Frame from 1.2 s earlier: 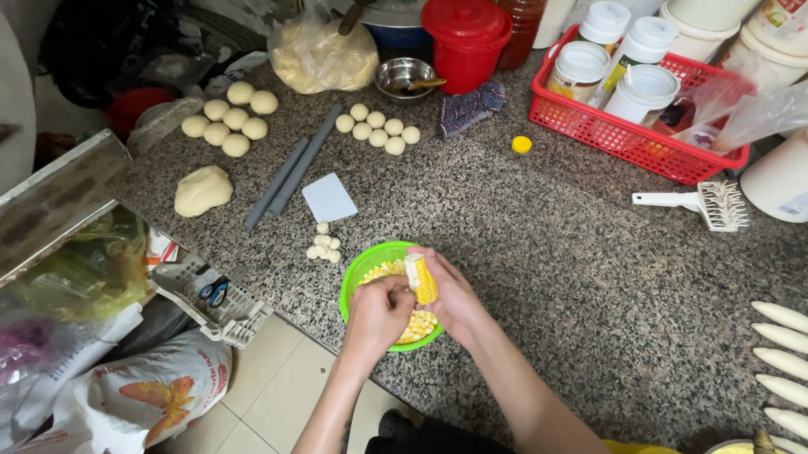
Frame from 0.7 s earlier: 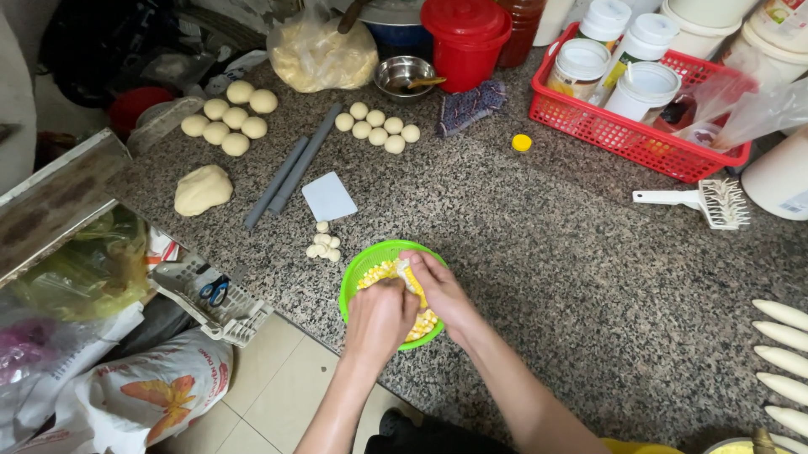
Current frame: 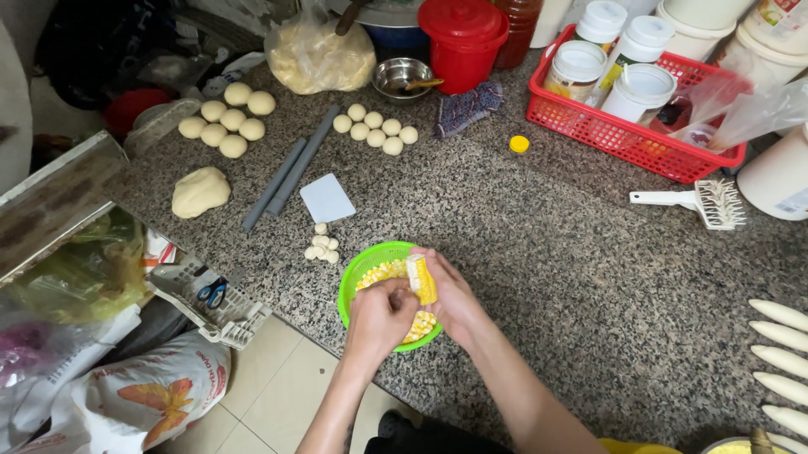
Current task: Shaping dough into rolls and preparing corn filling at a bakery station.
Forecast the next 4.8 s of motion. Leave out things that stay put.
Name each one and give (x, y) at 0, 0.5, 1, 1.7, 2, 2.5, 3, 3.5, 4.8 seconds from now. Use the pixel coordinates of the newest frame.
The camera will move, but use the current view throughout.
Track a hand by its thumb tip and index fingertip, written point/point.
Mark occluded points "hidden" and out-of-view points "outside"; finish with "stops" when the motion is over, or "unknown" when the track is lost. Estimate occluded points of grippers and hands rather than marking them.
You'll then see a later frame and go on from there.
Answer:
left hand: (407, 295)/(407, 285) (408, 296)/(401, 299) (417, 300)/(410, 300) (418, 301)/(406, 296) (405, 297)/(401, 304) (413, 301)/(404, 297) (414, 299)/(411, 285) (402, 296)/(407, 284) (405, 276)/(400, 267)

